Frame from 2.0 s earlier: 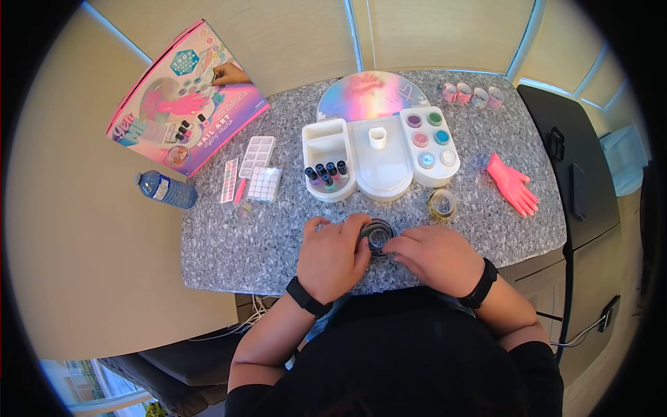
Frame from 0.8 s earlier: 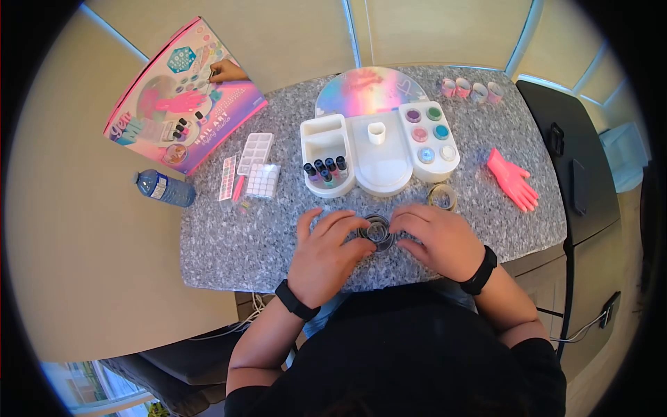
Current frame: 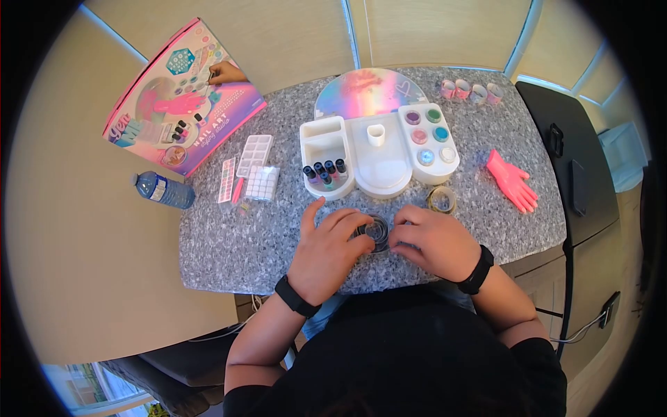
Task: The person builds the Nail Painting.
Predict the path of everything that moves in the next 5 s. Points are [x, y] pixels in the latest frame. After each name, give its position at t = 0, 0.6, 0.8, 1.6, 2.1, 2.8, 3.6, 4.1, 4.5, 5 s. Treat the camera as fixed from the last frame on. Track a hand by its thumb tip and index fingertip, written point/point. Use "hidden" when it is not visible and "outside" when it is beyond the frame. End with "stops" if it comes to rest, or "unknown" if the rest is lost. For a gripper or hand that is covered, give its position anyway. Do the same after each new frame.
coiled sticker strip roll: [373, 235] [376, 240] [378, 239] [380, 240] [375, 238] [374, 236] [379, 234] [329, 135] [316, 147] [313, 150]
yellow sticker strip: [442, 200] [442, 200] [442, 200] [379, 249] [372, 245] [373, 249] hidden hidden hidden hidden
left hand: [362, 247]/[366, 248] [362, 254]/[368, 256] [369, 256]/[375, 245] [364, 246]/[374, 233] [344, 242]/[350, 235] [360, 262]/[356, 244] [357, 249]/[356, 236] [316, 241]/[311, 222] [304, 244]/[301, 227] [312, 245]/[309, 229]
right hand: [400, 250]/[397, 242] [403, 234]/[401, 229] [404, 233]/[399, 222] [397, 263]/[397, 252] [397, 253]/[397, 244] [394, 267]/[392, 247] [384, 246]/[372, 207] [332, 145]/[321, 115] [312, 152]/[305, 121] [313, 140]/[309, 121]

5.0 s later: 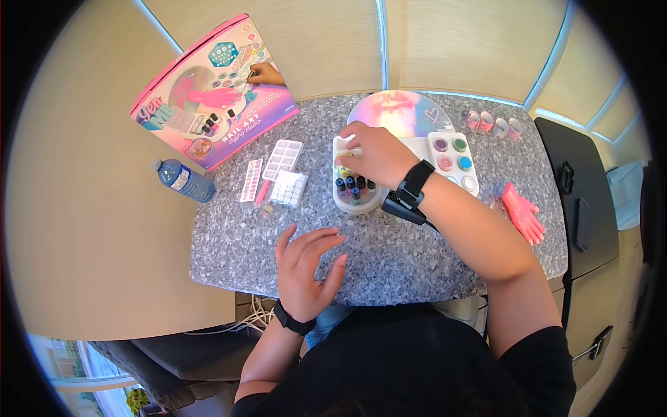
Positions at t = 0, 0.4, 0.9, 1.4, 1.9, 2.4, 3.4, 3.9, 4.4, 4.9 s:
pink sticker roll: [472, 120] [472, 120] [472, 120] [472, 120] [468, 116] [405, 254] stops
pink sticker roll: [486, 122] [486, 122] [486, 122] [484, 125] [479, 124] [428, 237] [404, 248] [405, 244] hidden hidden
left hand: [338, 255]/[338, 239] [336, 254]/[336, 239] [335, 255]/[337, 245] [330, 252]/[334, 242] [337, 253]/[340, 244] [368, 257]/[374, 252] [383, 261]/[388, 256] [382, 255]/[390, 252] [387, 260]/[393, 250] [394, 279]/[414, 251]
right hand: [346, 154]/[344, 135] [348, 150]/[350, 138] [358, 153]/[354, 138] [482, 124]/[479, 118] [484, 117]/[479, 117] [422, 260]/[419, 251] [425, 269]/[416, 263] [422, 266]/[414, 258] [417, 269]/[411, 258] [489, 184]/[491, 155]

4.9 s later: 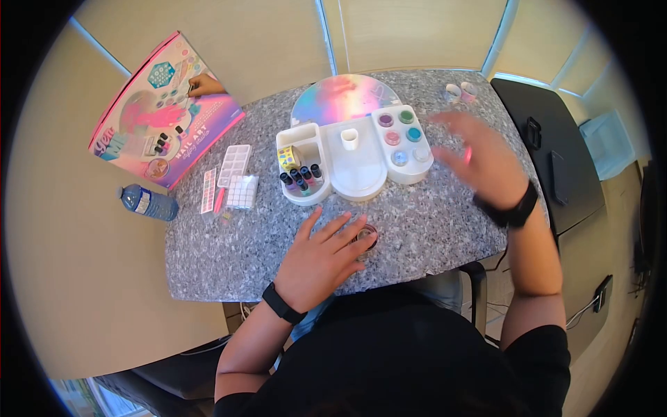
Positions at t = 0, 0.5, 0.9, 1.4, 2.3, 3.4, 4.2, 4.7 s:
pale blue sticker roll: [452, 94] [450, 99] [454, 98] [465, 90] [391, 227] [362, 241] [367, 247] [368, 245]
pale pink sticker roll: [469, 94] [471, 94] [472, 95] [473, 95] [433, 192] stops
right hand: [438, 149]/[436, 119] [463, 97]/[458, 92] [465, 104]/[464, 97] [472, 96]/[471, 89] [420, 238]/[411, 231] [394, 243]/[381, 235] [392, 253]/[370, 248] [390, 253]/[370, 247]

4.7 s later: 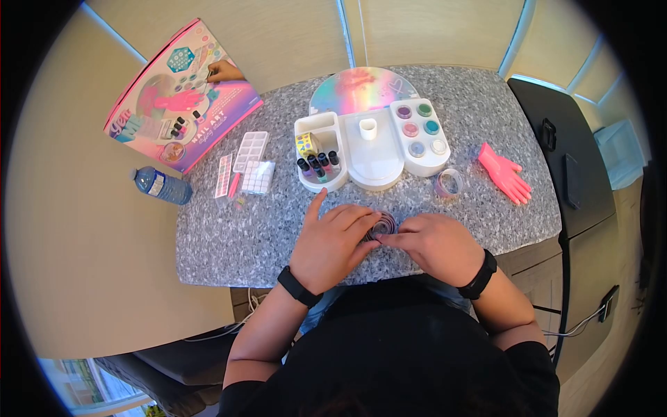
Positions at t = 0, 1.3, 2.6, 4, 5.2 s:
pink sticker roll: [381, 227] [381, 225] [377, 218] [333, 127] [362, 195]
pale pink sticker roll: [448, 185] [382, 228] [376, 224] hidden hidden
white nail studio organizer: [372, 149] [372, 149] [372, 149] [372, 149] [386, 166]
left hand: [371, 242]/[377, 213] [354, 233]/[362, 223] [356, 237]/[361, 222] [301, 184]/[286, 157] [250, 148]/[247, 143]
right hand: [404, 243]/[384, 237] [402, 246]/[398, 239] [404, 241]/[386, 226] [333, 130]/[326, 90] [361, 193]/[346, 175]

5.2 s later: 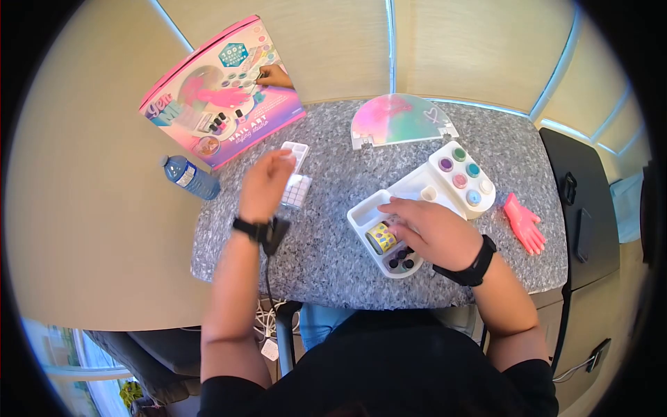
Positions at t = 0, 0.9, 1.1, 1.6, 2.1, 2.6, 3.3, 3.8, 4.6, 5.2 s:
white tray of artificial nails: [294, 156] [309, 138] [357, 171] [372, 194] stops
sheet of adhesive nail tabs: [296, 191] [296, 191] [296, 191] [296, 191] [310, 189] [344, 187] [375, 204] [366, 205] stops
clear plastic strip: hidden hidden hidden hidden hidden hidden hidden hidden [270, 202] [336, 221]
left hand: [291, 160]/[288, 153] [306, 136]/[299, 119] [335, 172]/[320, 154] [351, 197]/[339, 182] [311, 196]/[304, 168] [306, 197]/[296, 183] [362, 214]/[359, 205] [257, 183]/[244, 172] [266, 211]/[246, 179] [310, 225]/[306, 200]
right hand: [397, 227]/[385, 207] [437, 253]/[435, 228] [436, 250]/[435, 227] [434, 252]/[435, 228] [435, 254]/[436, 230] [434, 252]/[437, 228] [424, 258]/[435, 231] [419, 264]/[429, 234] stops

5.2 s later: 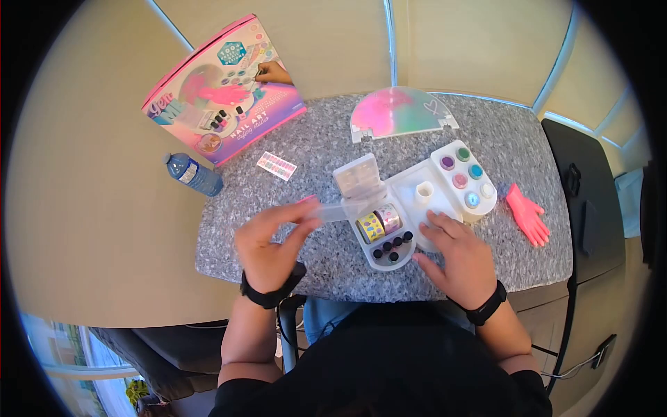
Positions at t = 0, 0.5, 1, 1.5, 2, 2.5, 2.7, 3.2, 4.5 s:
pink nail sticker strip: [276, 166] [276, 166] [279, 166] [296, 152] [370, 201] [362, 194] stops
clear plastic strip: [333, 212] [367, 197] hidden hidden hidden hidden hidden hidden hidden
pink tweezers: [271, 183] [271, 183] [271, 183] [271, 183] [271, 183] [271, 183] [271, 183] [308, 201] [387, 237]
small bag of nail gems: [279, 207] [279, 207] [279, 207] [279, 207] [279, 207] [279, 207] [279, 207] [279, 207] [321, 214]
left hand: [308, 216]/[303, 191] [363, 196]/[372, 178] [275, 158]/[254, 139] [273, 170]/[262, 154] [339, 224]/[354, 212] [345, 207]/[353, 181] [298, 198]/[292, 180] [307, 212]/[304, 201] [316, 216]/[316, 212]
right hand: [419, 256]/[428, 226] [420, 256]/[426, 226] [421, 255]/[427, 226] [422, 253]/[428, 226] [420, 254]/[428, 226] [418, 254]/[425, 225] [417, 255]/[424, 224] [399, 245]/[399, 212] [387, 246]/[387, 230]

